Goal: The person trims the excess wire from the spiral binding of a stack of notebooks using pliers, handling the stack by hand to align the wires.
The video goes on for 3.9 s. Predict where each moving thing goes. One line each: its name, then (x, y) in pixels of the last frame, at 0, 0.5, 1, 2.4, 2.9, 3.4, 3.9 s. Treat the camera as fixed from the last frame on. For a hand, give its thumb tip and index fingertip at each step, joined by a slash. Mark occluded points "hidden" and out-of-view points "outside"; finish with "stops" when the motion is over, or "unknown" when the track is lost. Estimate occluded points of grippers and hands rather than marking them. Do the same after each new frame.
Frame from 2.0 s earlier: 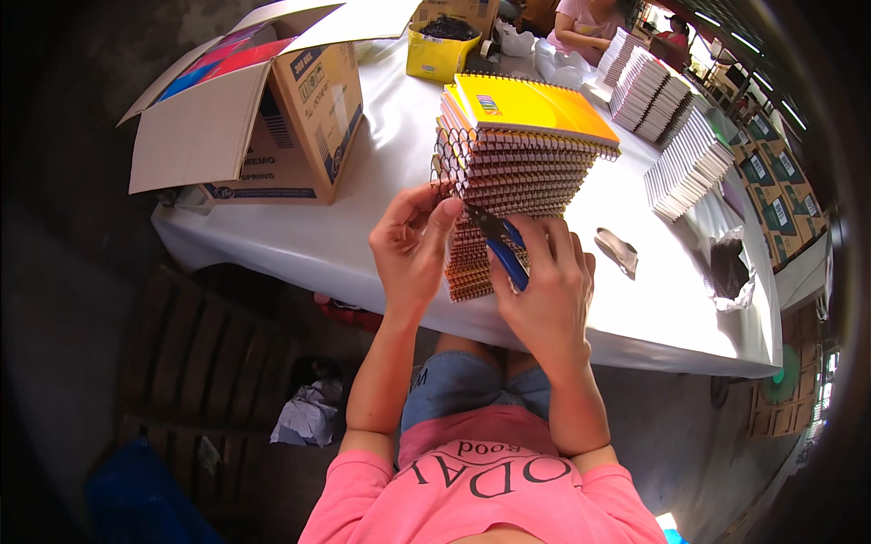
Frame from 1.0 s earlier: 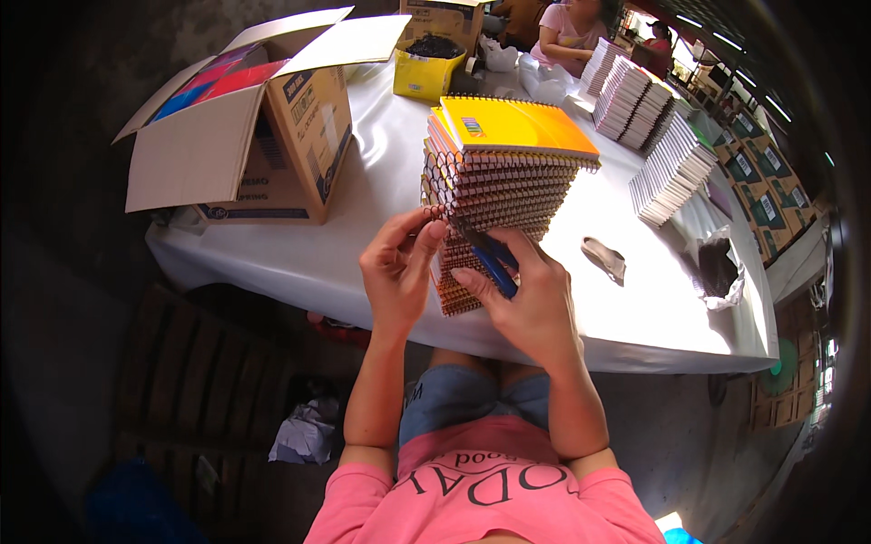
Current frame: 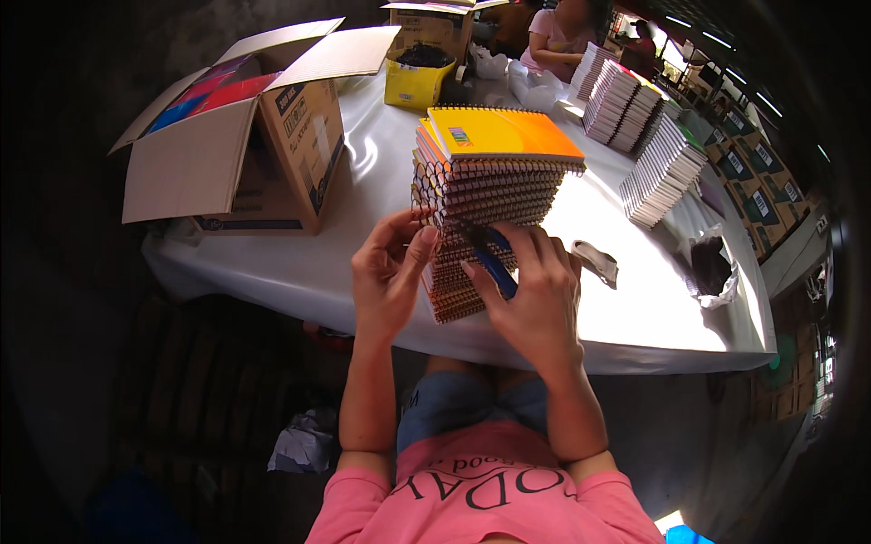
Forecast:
blue-handled cutting pliers: (486, 249) (473, 250) (516, 274) (496, 246) (487, 234) (499, 227) (485, 226)
left hand: (430, 230)/(425, 208) (419, 231)/(418, 214) (322, 395)/(323, 393) (420, 198)/(419, 183) (424, 200)/(421, 184) (422, 203)/(419, 187) (425, 215)/(423, 195)
right hand: (476, 269)/(497, 230) (463, 271)/(482, 232) (494, 292)/(511, 252) (488, 264)/(508, 219) (478, 247)/(497, 217) (484, 242)/(518, 209) (474, 240)/(495, 217)

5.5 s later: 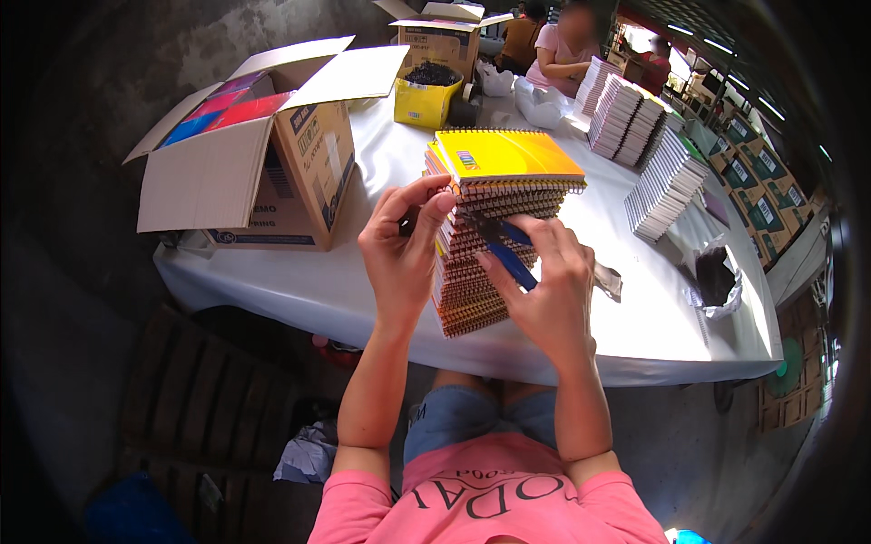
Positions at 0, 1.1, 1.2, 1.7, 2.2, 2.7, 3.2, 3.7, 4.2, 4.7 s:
blue-handled cutting pliers: (501, 242) (539, 258) (541, 263) (561, 279) (531, 257) (505, 243) (498, 265) (493, 252) (500, 260) (486, 274)
bunch of black wire offcuts: (407, 224) (307, 321) (309, 342) hidden hidden hidden hidden hidden hidden hidden
left hand: (447, 197)/(443, 181) (290, 311)/(298, 303) (292, 330)/(301, 324) (285, 408)/(292, 412) (407, 232)/(408, 175) (454, 186)/(464, 158) (451, 193)/(466, 161) (446, 180)/(467, 158) (446, 181)/(464, 158) (443, 188)/(465, 161)
right hand: (490, 257)/(512, 223) (516, 270)/(539, 233) (518, 274)/(541, 237) (551, 296)/(565, 258) (511, 282)/(526, 236) (491, 260)/(508, 216) (504, 260)/(491, 247) (484, 269)/(500, 226) (492, 275)/(511, 233) (502, 278)/(487, 262)

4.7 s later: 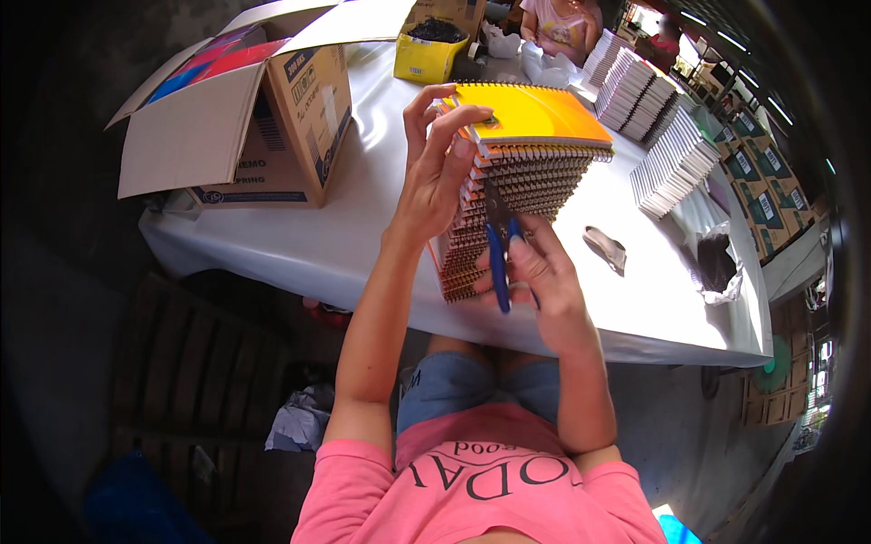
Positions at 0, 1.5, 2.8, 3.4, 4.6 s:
blue-handled cutting pliers: (499, 237) (491, 243) (496, 251) (493, 249) (479, 258)
left hand: (457, 138)/(481, 112) (463, 138)/(479, 107) (464, 135)/(477, 103) stops
right hand: (519, 242)/(500, 223) (493, 263)/(489, 240) (486, 269)/(508, 225) (488, 266)/(496, 228) (474, 277)/(487, 245)

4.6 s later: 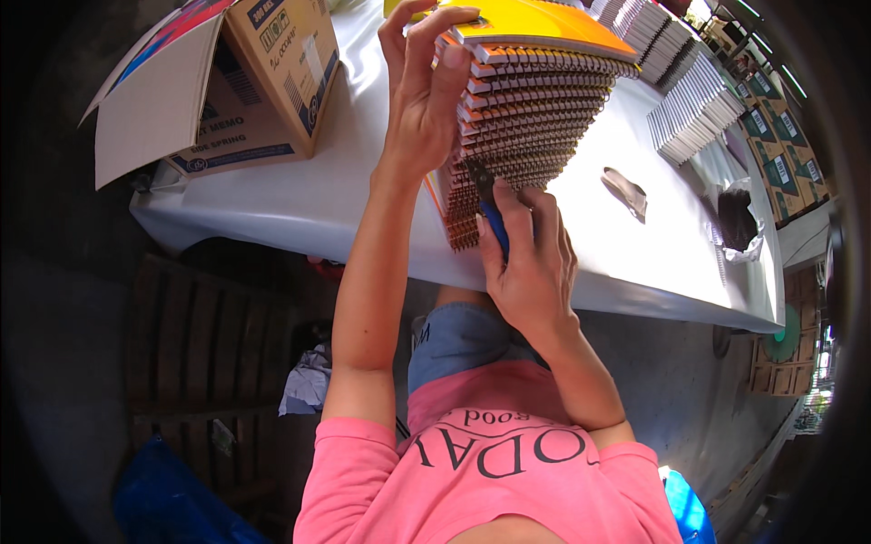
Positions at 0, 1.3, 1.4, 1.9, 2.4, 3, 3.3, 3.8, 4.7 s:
blue-handled cutting pliers: (489, 201) (490, 203) (480, 214) (486, 204) (485, 199) (480, 219) (489, 213) (475, 233) (491, 224)
left hand: (454, 54)/(469, 15) (448, 38)/(453, 5) (446, 44)/(452, 7) (455, 43)/(455, 7) (457, 43)/(459, 5) (453, 46)/(455, 5) (457, 39)/(455, 0) stops
right hand: (483, 223)/(497, 186) (474, 215)/(487, 185) (485, 214)/(477, 204) (475, 221)/(498, 178) (475, 220)/(494, 179) (481, 217)/(479, 201) (479, 230)/(501, 192) (476, 225)/(479, 204) (477, 237)/(492, 205)

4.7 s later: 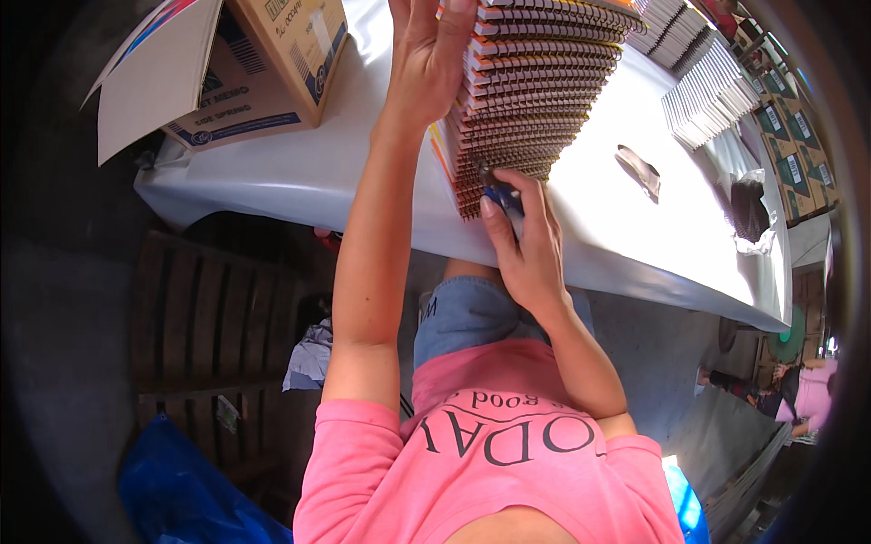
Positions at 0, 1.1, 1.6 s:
blue-handled cutting pliers: (501, 192) (497, 196) (481, 196)
right hand: (486, 205)/(502, 173) (489, 205)/(504, 173) (482, 210)/(485, 192)

